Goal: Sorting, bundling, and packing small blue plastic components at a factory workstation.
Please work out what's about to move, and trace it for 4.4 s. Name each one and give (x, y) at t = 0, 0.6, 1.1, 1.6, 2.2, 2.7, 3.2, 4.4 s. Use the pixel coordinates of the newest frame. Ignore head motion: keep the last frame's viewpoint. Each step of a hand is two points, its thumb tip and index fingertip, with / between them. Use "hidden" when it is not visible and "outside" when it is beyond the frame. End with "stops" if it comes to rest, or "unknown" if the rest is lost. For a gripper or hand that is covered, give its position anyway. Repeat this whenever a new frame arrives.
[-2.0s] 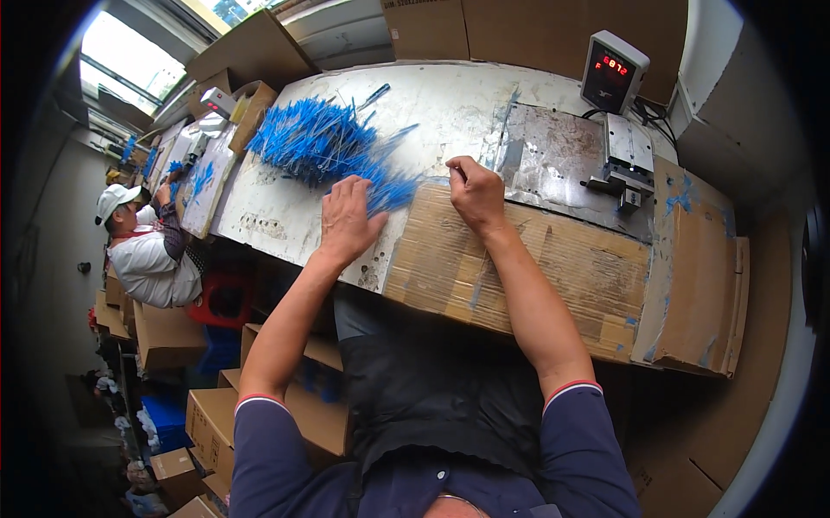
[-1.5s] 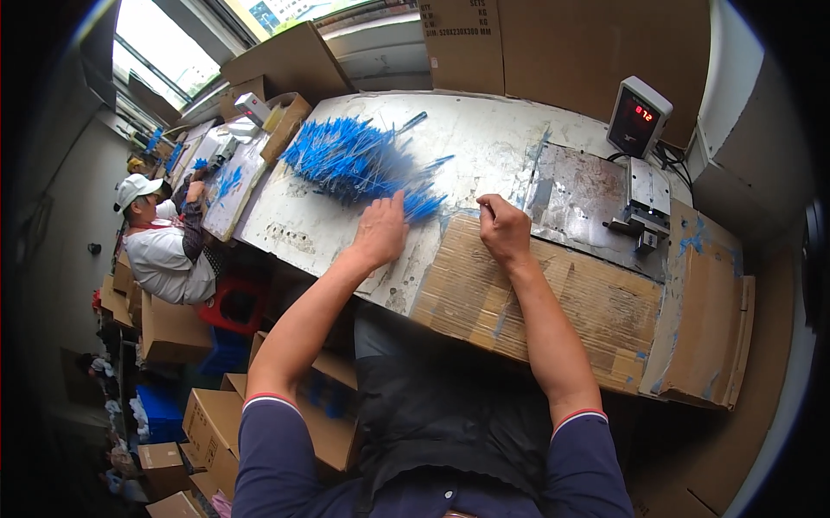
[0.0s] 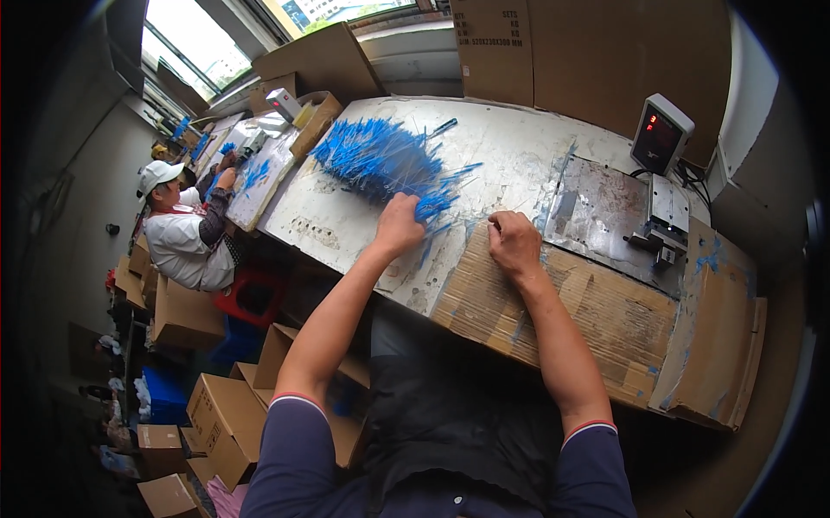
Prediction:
large bunch of blue plastic pieces with wires: (423, 208) (410, 187) (378, 191) (373, 204) (422, 218) (397, 234) (446, 249) (463, 241)
small aligned bunch of blue plastic pieces with wires: hidden hidden hidden hidden hidden (470, 227) (482, 224) (496, 210)
left hand: (421, 220)/(416, 204) (423, 207)/(421, 194) (392, 186)/(386, 175) (380, 193)/(372, 184) (431, 204)/(422, 194) (405, 221)/(398, 213) (457, 239)/(456, 233) (482, 235)/(476, 227)
right hand: (491, 228)/(493, 223) (493, 226)/(495, 223) (495, 230)/(496, 226) (491, 225)/(492, 220) (469, 259)/(468, 256) (480, 243)/(476, 241) (491, 244)/(488, 234) (500, 226)/(497, 222)

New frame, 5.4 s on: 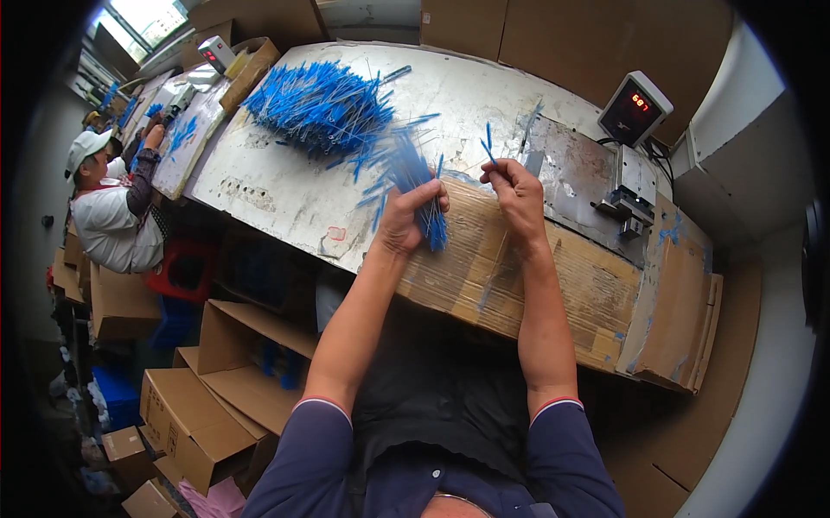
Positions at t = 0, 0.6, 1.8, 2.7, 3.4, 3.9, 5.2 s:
large bunch of blue plastic pieces with wires: (420, 197) (426, 197) (431, 199) (399, 187) (414, 189) (439, 195) (433, 195)
small aligned bunch of blue plastic pieces with wires: (492, 155) (472, 166) (476, 170) (482, 177) (472, 177) (474, 175) (491, 170)
left hand: (436, 183)/(435, 174) (446, 190)/(443, 178) (454, 196)/(451, 188) (415, 172)/(409, 164) (433, 178)/(429, 167) (459, 197)/(451, 163) (457, 193)/(454, 179)
right hand: (491, 173)/(485, 169) (467, 177)/(463, 174) (461, 174)/(462, 184) (463, 182)/(462, 188) (461, 181)/(456, 184) (454, 179)/(454, 181) (473, 171)/(473, 173)

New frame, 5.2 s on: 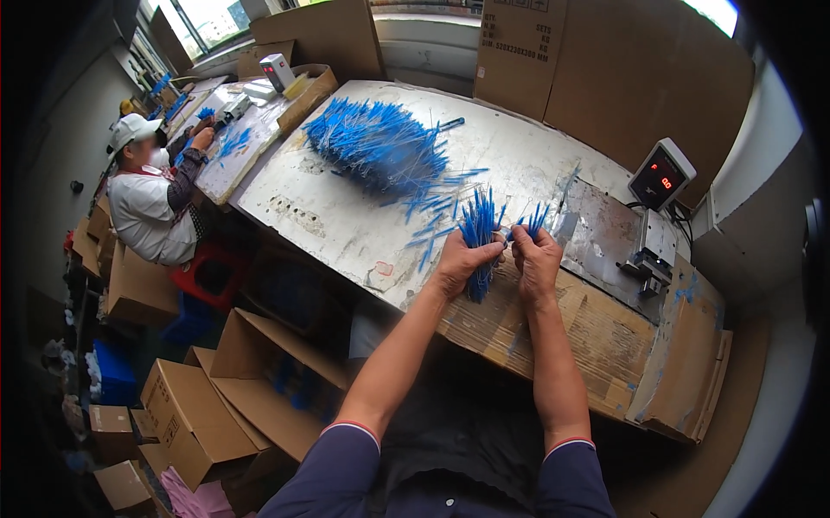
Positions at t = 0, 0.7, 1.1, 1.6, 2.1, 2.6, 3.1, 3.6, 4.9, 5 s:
large bunch of blue plastic pieces with wires: (480, 245) (481, 247) (465, 242) (467, 240) (462, 235) (489, 235) (492, 245) stops
small aligned bunch of blue plastic pieces with wires: (533, 228) (547, 224) (549, 222) (504, 237) (538, 227) (574, 235) (537, 223) (573, 225) (556, 226) (553, 225)
left hand: (502, 246)/(499, 233) (503, 251)/(500, 232) (484, 233)/(481, 225) (487, 229)/(480, 222) (474, 218)/(470, 213) (506, 221)/(500, 215) (511, 240)/(513, 228) (514, 243)/(514, 237) (516, 250)/(515, 249) (515, 250)/(515, 248)
right hand: (517, 227)/(517, 229) (534, 218)/(531, 223) (540, 221)/(536, 226) (496, 242)/(491, 247) (520, 228)/(522, 217) (557, 223)/(552, 215) (518, 223)/(516, 222) (555, 218)/(549, 221) (536, 222)/(536, 226) (532, 223)/(533, 228)

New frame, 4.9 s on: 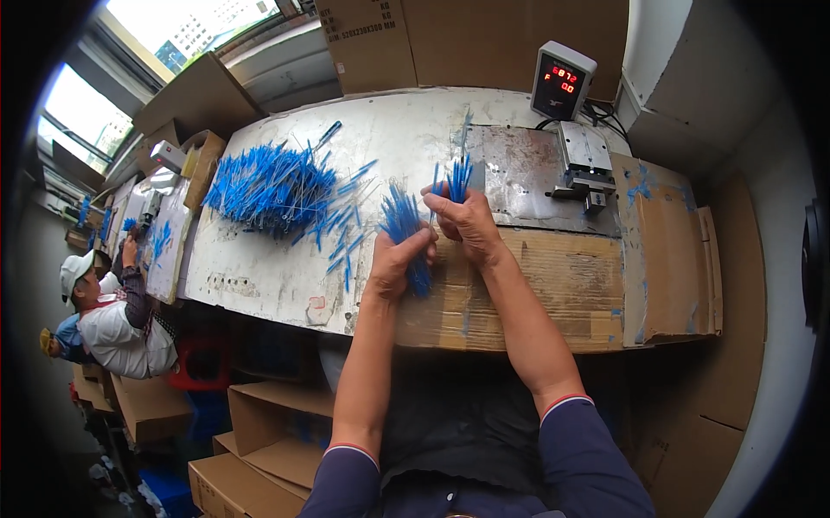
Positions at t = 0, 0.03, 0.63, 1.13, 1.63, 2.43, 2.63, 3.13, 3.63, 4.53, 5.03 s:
large bunch of blue plastic pieces with wires: (409, 240) (406, 239) (403, 238) (401, 237) (399, 236) (404, 237) (404, 236) (399, 235) (401, 234) (390, 235) (390, 236)
small aligned bunch of blue plastic pieces with wires: (458, 186) (453, 187) (473, 181) (471, 180) (475, 179) (474, 179) (477, 179) (478, 180) (467, 184) (497, 181) (464, 200)
left hand: (427, 229)/(427, 227) (426, 229)/(426, 227) (425, 228)/(422, 221) (425, 225)/(419, 221) (420, 223)/(413, 216) (426, 225)/(417, 214) (424, 223)/(416, 213) (417, 220)/(409, 213) (419, 218)/(412, 212) (404, 215)/(396, 209) (401, 216)/(395, 210)
right hand: (433, 193)/(436, 196) (430, 195)/(434, 200) (449, 181)/(445, 181) (447, 182)/(434, 180) (450, 184)/(433, 177) (446, 183)/(440, 183) (450, 181)/(443, 180) (453, 189)/(438, 178) (440, 192)/(428, 180) (471, 175)/(468, 167) (439, 194)/(443, 172)

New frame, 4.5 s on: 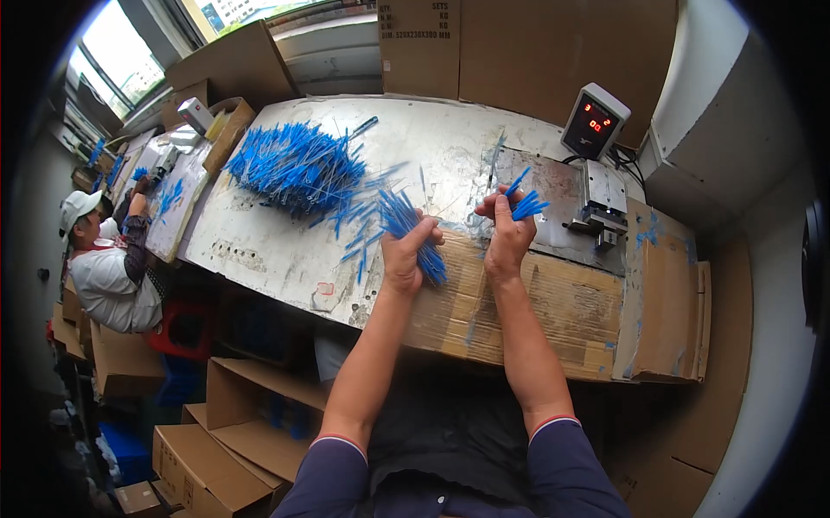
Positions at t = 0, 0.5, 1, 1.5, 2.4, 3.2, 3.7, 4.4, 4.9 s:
large bunch of blue plastic pieces with wires: (412, 238) (413, 239) (410, 238) (410, 241) (418, 243) (237, 348) (261, 331) (428, 240) (424, 242)
small aligned bunch of blue plastic pieces with wires: (523, 207) (490, 218) (486, 207) (474, 207) (501, 192) (484, 197) (509, 206) (473, 200) (479, 207)
left hand: (431, 222)/(423, 215) (428, 222)/(422, 215) (425, 222)/(420, 214) (427, 224)/(422, 215) (424, 225)/(418, 219) (237, 334)/(235, 335) (262, 318)/(262, 311) (447, 227)/(449, 221) (444, 232)/(444, 225)
right hand: (500, 197)/(498, 189) (468, 209)/(475, 189) (466, 207)/(466, 201) (454, 215)/(455, 206) (482, 199)/(481, 193) (477, 202)/(474, 204) (490, 198)/(486, 220) (443, 207)/(444, 210) (449, 213)/(451, 220)

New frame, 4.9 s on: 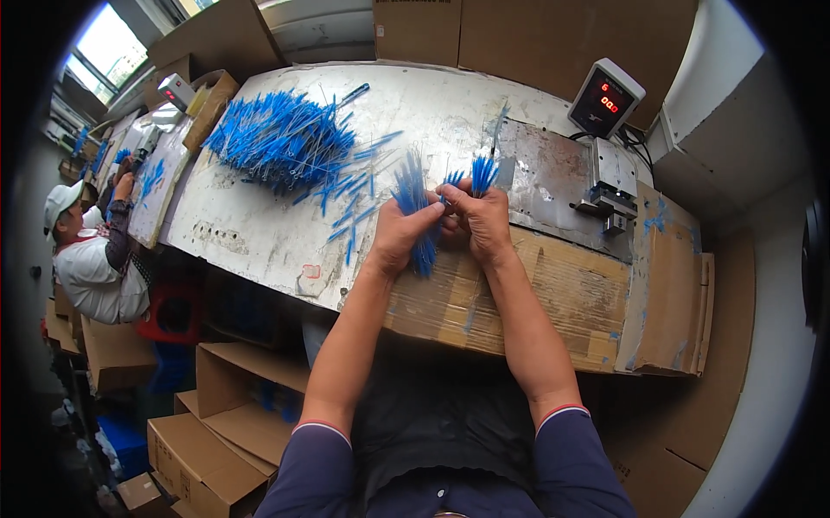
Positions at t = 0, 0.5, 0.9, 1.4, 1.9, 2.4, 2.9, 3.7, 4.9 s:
small aligned bunch of blue plastic pieces with wires: (480, 180) (482, 180) (492, 178) (473, 179) (491, 175) (477, 181) (487, 172) (506, 171) (447, 210)
left hand: (441, 207)/(440, 199) (444, 206)/(445, 202) (448, 209)/(446, 204) (438, 203)/(440, 200) (430, 197)/(429, 193) (452, 210)/(453, 209) (452, 206)/(452, 203) (452, 206)/(449, 202) (428, 201)/(428, 197)
right hand: (447, 186)/(448, 194) (448, 185)/(453, 191) (458, 179)/(464, 187) (447, 188)/(444, 190) (468, 171)/(467, 181) (455, 184)/(455, 189) (464, 177)/(467, 183) (485, 166)/(487, 172) (460, 204)/(447, 200)

